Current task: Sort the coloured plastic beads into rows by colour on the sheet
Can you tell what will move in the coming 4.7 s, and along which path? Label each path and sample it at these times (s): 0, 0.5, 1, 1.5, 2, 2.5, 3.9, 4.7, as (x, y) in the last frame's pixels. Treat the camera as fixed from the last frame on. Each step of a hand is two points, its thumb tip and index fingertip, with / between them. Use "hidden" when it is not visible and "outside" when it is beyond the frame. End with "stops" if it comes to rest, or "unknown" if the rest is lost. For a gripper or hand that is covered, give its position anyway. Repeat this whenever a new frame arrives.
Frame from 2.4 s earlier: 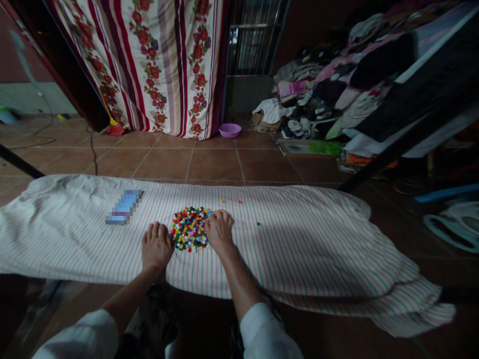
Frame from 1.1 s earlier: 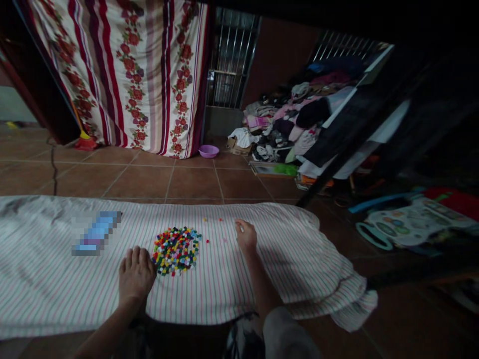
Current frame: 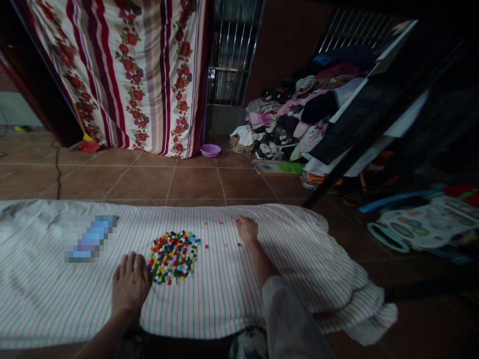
right hand: (239, 223)/(237, 222) (241, 224)/(237, 222) (245, 225)/(239, 222) (245, 224)/(239, 222) (230, 228)/(224, 225) (193, 245)/(186, 246) (185, 246)/(182, 245) (186, 250)/(181, 250)

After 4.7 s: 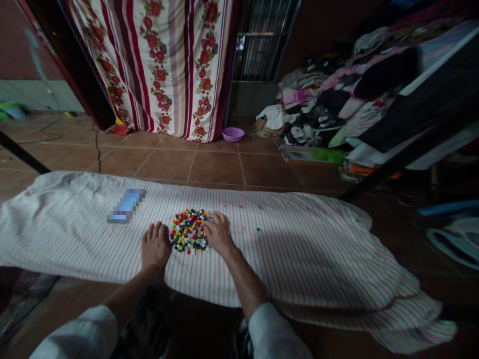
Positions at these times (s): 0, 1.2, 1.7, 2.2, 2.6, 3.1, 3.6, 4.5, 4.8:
dark brown bead: hidden hidden hidden (223, 211) (270, 209) (273, 208) stops
right hand: (205, 227)/(201, 227) (196, 226)/(194, 228) (197, 226)/(193, 225) (226, 214)/(224, 213) (272, 208)/(271, 210) (274, 209)/(274, 211) (277, 209)/(275, 211) (282, 216)/(279, 211) (268, 234)/(265, 226)

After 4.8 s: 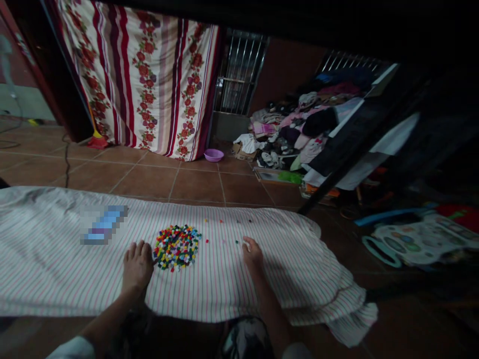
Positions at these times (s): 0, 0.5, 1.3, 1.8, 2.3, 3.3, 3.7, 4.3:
left hand: (147, 256)/(149, 248) (144, 275)/(143, 259) (141, 296)/(141, 275) (139, 294)/(141, 275) (150, 295)/(144, 271) stops
right hand: (245, 245)/(242, 239) (210, 290)/(203, 280) (200, 314)/(192, 307) (200, 275)/(193, 270) (197, 265)/(191, 257) (189, 266)/(185, 261) stops

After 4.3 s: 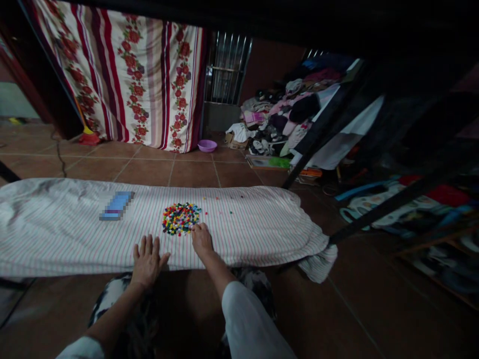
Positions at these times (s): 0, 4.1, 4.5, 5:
light blue bead: (193, 229) (245, 210) stops
right hand: (193, 231)/(191, 230) (247, 213)/(244, 211) (244, 214)/(242, 210) (206, 214)/(201, 213)

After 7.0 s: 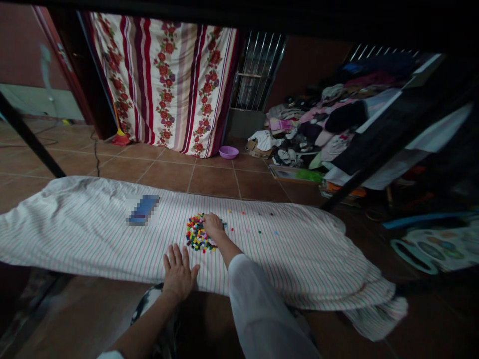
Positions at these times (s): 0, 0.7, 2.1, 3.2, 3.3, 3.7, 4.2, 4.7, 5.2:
small black bead: hidden (207, 222) (274, 244) (237, 251) (236, 250) (236, 251) hidden hidden hidden
right hand: (206, 222)/(203, 223) (207, 225)/(206, 224) (275, 245)/(276, 244) (240, 254)/(236, 252) (239, 253)/(235, 252) (240, 253)/(236, 250) (236, 245)/(233, 245) (214, 231)/(211, 232) (213, 228)/(210, 230)

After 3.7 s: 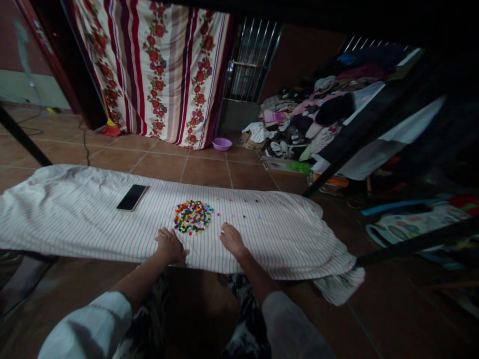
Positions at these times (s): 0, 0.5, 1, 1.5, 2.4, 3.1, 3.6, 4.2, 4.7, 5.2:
right hand: (225, 235)/(221, 232) (221, 227)/(219, 228) (202, 215)/(199, 217) (201, 213)/(199, 215) (198, 208)/(197, 211) (189, 213)/(186, 214) stops

